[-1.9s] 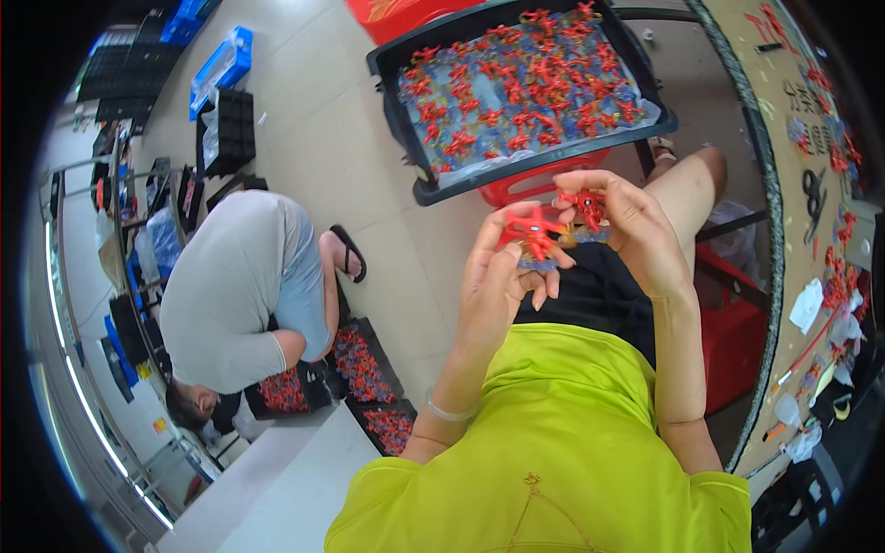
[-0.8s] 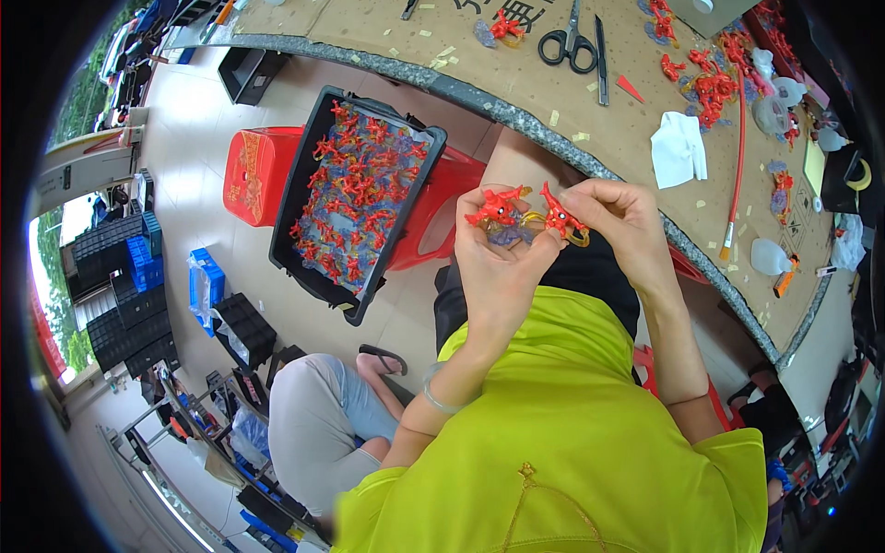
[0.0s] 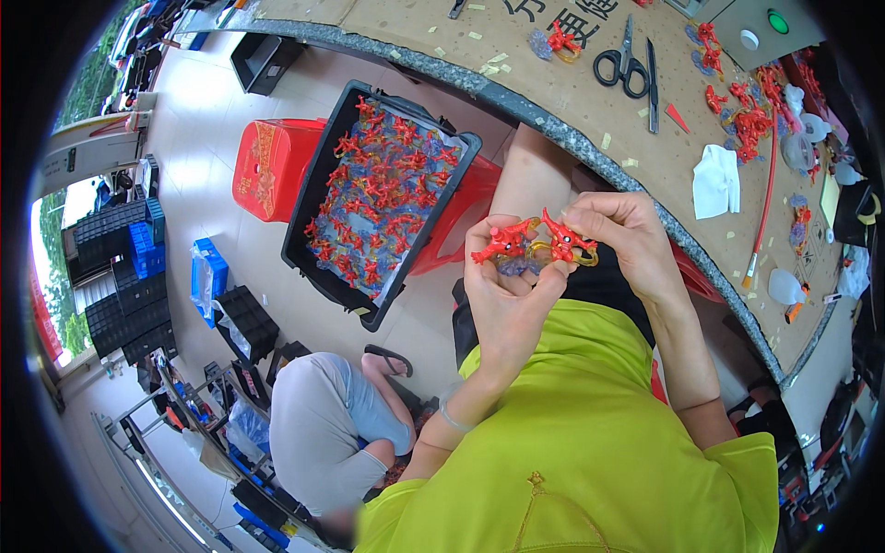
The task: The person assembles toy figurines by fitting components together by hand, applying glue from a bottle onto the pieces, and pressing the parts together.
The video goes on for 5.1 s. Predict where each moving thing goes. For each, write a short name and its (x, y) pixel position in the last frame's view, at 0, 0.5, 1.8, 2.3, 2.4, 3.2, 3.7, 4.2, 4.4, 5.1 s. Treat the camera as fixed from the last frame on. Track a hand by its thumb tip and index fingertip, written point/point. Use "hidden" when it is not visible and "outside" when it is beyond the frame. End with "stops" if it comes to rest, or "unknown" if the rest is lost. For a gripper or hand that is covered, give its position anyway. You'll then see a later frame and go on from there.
red toy figurine with gold ribbon and blue base: (510, 246) (500, 246) (509, 248) (512, 267) (509, 272) (502, 255) (499, 260) (491, 261) (490, 263) (457, 248)
red toy figurine with gold ribbon and blue base: (566, 242) (553, 244) (570, 241) (565, 241) (559, 242) (561, 231) (559, 231) (549, 232) (549, 233) (528, 230)
left hand: (562, 264)/(517, 223) (547, 261)/(513, 230) (507, 255)/(516, 239) (490, 259)/(529, 252) (488, 262)/(527, 262) (497, 265)/(499, 250) (493, 270)/(498, 255) (489, 272)/(491, 258) (486, 277)/(485, 260) (455, 261)/(455, 248)
right hand: (569, 210)/(558, 233) (556, 214)/(548, 237) (538, 251)/(537, 245) (531, 259)/(520, 245) (525, 264)/(514, 252) (526, 238)/(526, 234) (522, 235)/(524, 236) (513, 239)/(512, 242) (513, 241)/(512, 244) (554, 251)/(507, 184)

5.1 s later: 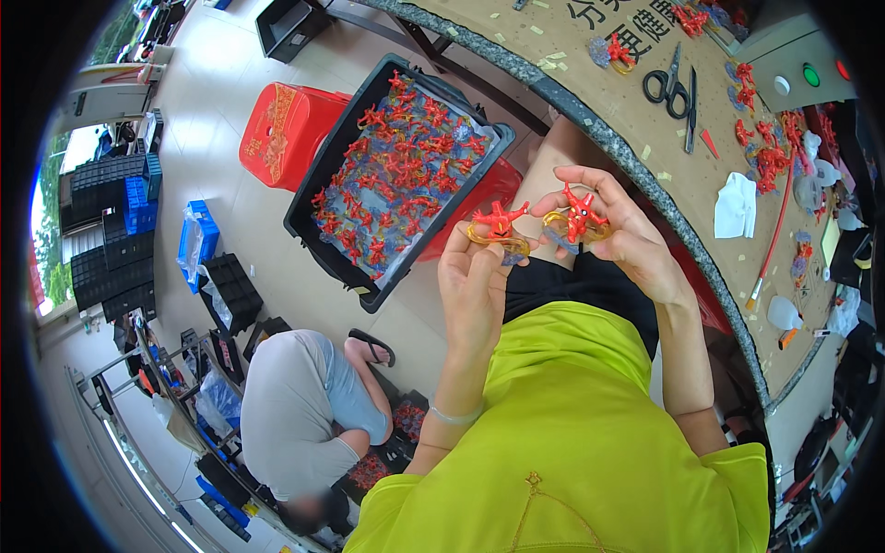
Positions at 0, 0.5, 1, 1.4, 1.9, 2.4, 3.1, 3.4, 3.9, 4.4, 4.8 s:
red toy figurine with gold ribbon and blue base: (498, 229) (487, 228) (486, 248) (491, 255) (500, 259) (496, 259) (483, 253) (503, 247) (500, 245) (658, 238) (744, 231)
red toy figurine with gold ribbon and blue base: (575, 221) (568, 218) (553, 222) (551, 225) (564, 240) (560, 240) (536, 232) (543, 240) (554, 243) (696, 253) (761, 267)
left hand: (494, 243)/(495, 230) (490, 243)/(491, 224) (523, 253)/(493, 239) (537, 253)/(503, 246) (539, 252)/(520, 243) (540, 254)/(510, 251) (505, 245)/(511, 246) (494, 244)/(523, 235) (516, 239)/(543, 224) (698, 256)/(669, 230) (760, 256)/(745, 236)
right hand: (599, 244)/(559, 174) (571, 235)/(559, 182) (557, 241)/(544, 197) (556, 238)/(546, 203) (573, 215)/(558, 195) (575, 217)/(557, 194) (574, 232)/(564, 212) (556, 229)/(537, 205) (570, 238)/(563, 224) (710, 255)/(711, 240) (770, 273)/(769, 261)

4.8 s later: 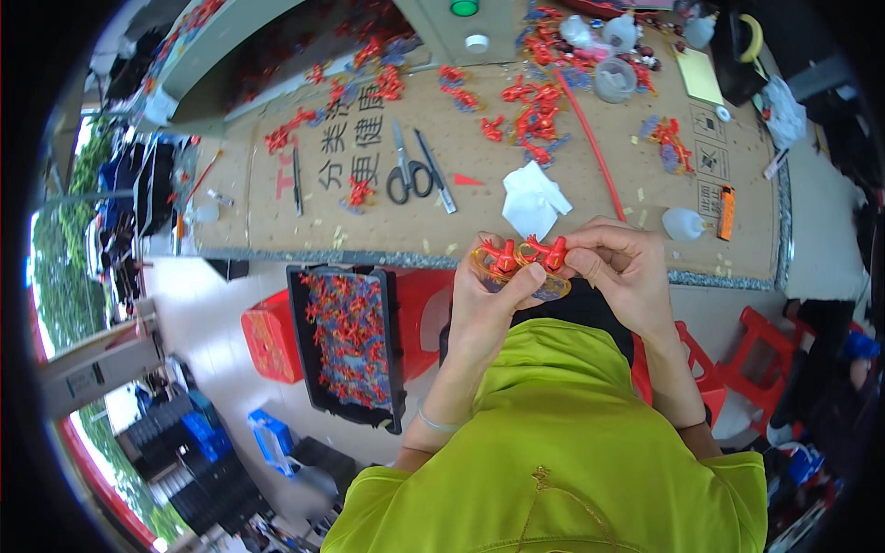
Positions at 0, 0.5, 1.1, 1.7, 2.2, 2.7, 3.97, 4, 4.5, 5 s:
red toy figurine with gold ribbon and blue base: (498, 260) (491, 249) (497, 254) (475, 262) (472, 263) (466, 266) hidden hidden hidden hidden
red toy figurine with gold ribbon and blue base: (550, 263) (543, 271) (553, 278) (529, 272) (528, 279) (520, 278) hidden hidden hidden hidden
left hand: (532, 262)/(514, 253) (522, 255)/(499, 233) (525, 261)/(506, 231) (506, 261)/(469, 248) (498, 268)/(477, 243) (491, 269)/(470, 252) (336, 359)/(324, 365) (335, 358)/(321, 361) (365, 37)/(355, 22) (334, 36)/(317, 16)
right hand: (568, 256)/(561, 245) (557, 260)/(553, 251) (565, 261)/(556, 257) (546, 256)/(538, 251) (540, 261)/(535, 256) (543, 247)/(524, 244) (466, 250)/(461, 245) (466, 253)/(461, 250) (427, 251)/(420, 249) (467, 236)/(459, 235)

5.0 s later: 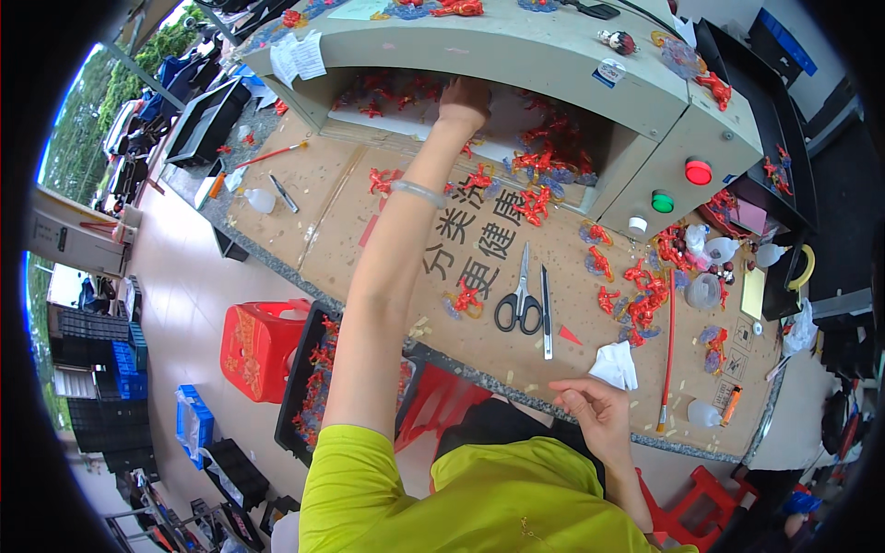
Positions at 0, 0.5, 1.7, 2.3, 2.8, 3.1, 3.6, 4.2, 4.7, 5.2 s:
red toy figurine with gold ribbon and blue base: hidden (564, 403) (573, 420) (576, 421) (572, 424) (503, 439) (402, 523) (366, 526) (365, 533) (364, 541)
left hand: (481, 109)/(476, 77) (560, 425)/(592, 383) (559, 419)/(575, 416) (563, 422)/(577, 418) (566, 429)/(570, 424) (504, 452)/(508, 446) (388, 532)/(393, 516) (368, 535)/(360, 517) (367, 539)/(356, 525) (364, 547)/(352, 533)
right hand: (566, 392)/(555, 386) (583, 403)/(586, 372) (600, 414)/(594, 408) (605, 415)/(597, 411) (585, 411)/(576, 412) (521, 427)/(518, 430) (395, 522)/(393, 507) (507, 326)/(516, 324) (484, 324)/(494, 320) (479, 321)/(488, 315)

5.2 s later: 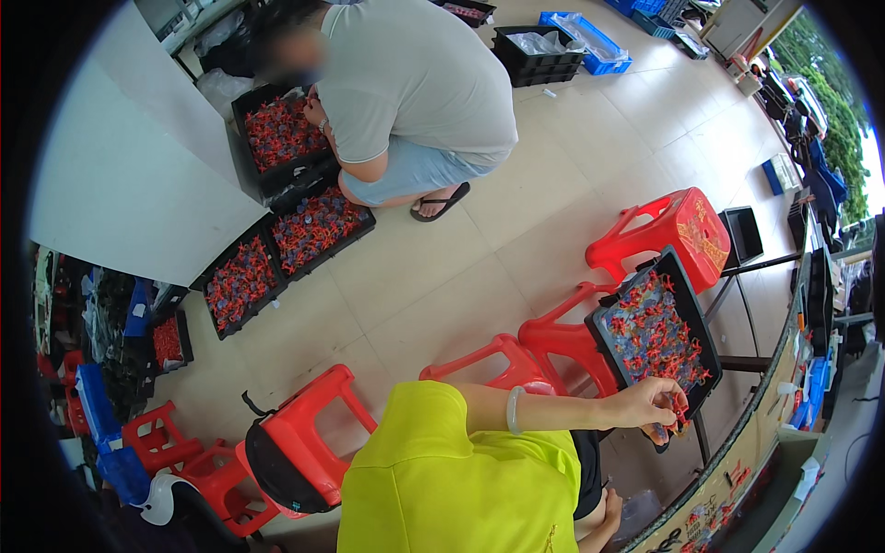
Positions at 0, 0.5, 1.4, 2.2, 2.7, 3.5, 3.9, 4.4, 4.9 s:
red toy figurine with gold ribbon and blue base: (671, 415) (672, 415) (671, 419) (603, 403) (600, 420) (646, 476) (667, 503) (650, 515) (648, 521)
red toy figurine with gold ribbon and blue base: hidden hidden hidden hidden (435, 334) (652, 461) (664, 484) (656, 485) (654, 493)
left hand: (676, 422)/(684, 408) (676, 421)/(685, 409) (675, 422)/(687, 410) (575, 413)/(583, 374) (424, 307)/(456, 299) (682, 429)/(663, 476) (682, 468)/(667, 471) (658, 483)/(652, 489) (659, 486)/(646, 497)
right hand: (630, 472)/(626, 476) (628, 468)/(625, 472) (618, 477)/(617, 480) (623, 403)/(612, 387) (615, 411)/(603, 399) (676, 474)/(687, 461) (672, 488)/(669, 486) (661, 498)/(658, 494) (661, 505)/(656, 501)

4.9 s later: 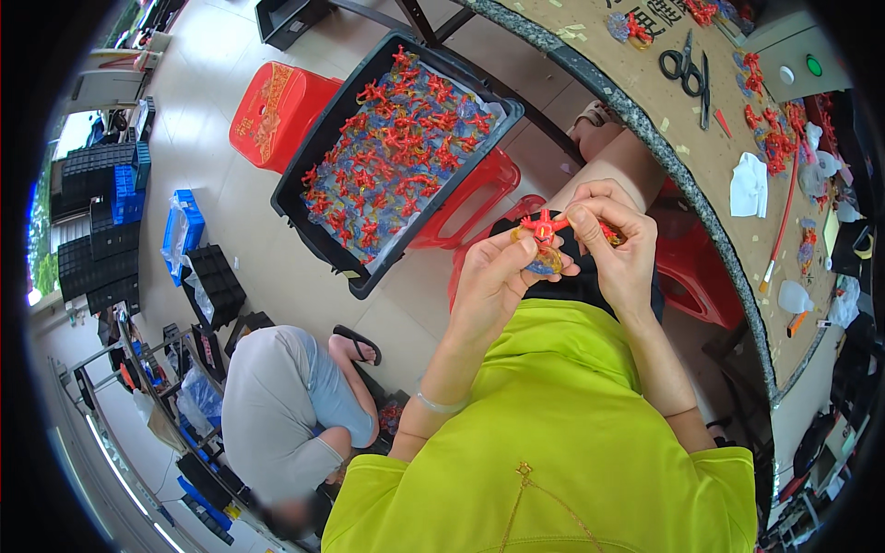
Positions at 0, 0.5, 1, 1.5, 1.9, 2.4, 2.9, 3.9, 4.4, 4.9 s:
red toy figurine with gold ribbon and blue base: (608, 232) (610, 229) (608, 217) (600, 221) (601, 218) (604, 222) (610, 211) hidden hidden hidden
right hand: (573, 212)/(565, 216) (572, 210)/(564, 209) (571, 217)/(569, 205) (559, 218)/(557, 222) (559, 217)/(556, 221) (563, 219)/(555, 208) (572, 211)/(569, 196) (566, 207)/(555, 209) (565, 210)/(554, 212) (564, 213)/(550, 214)

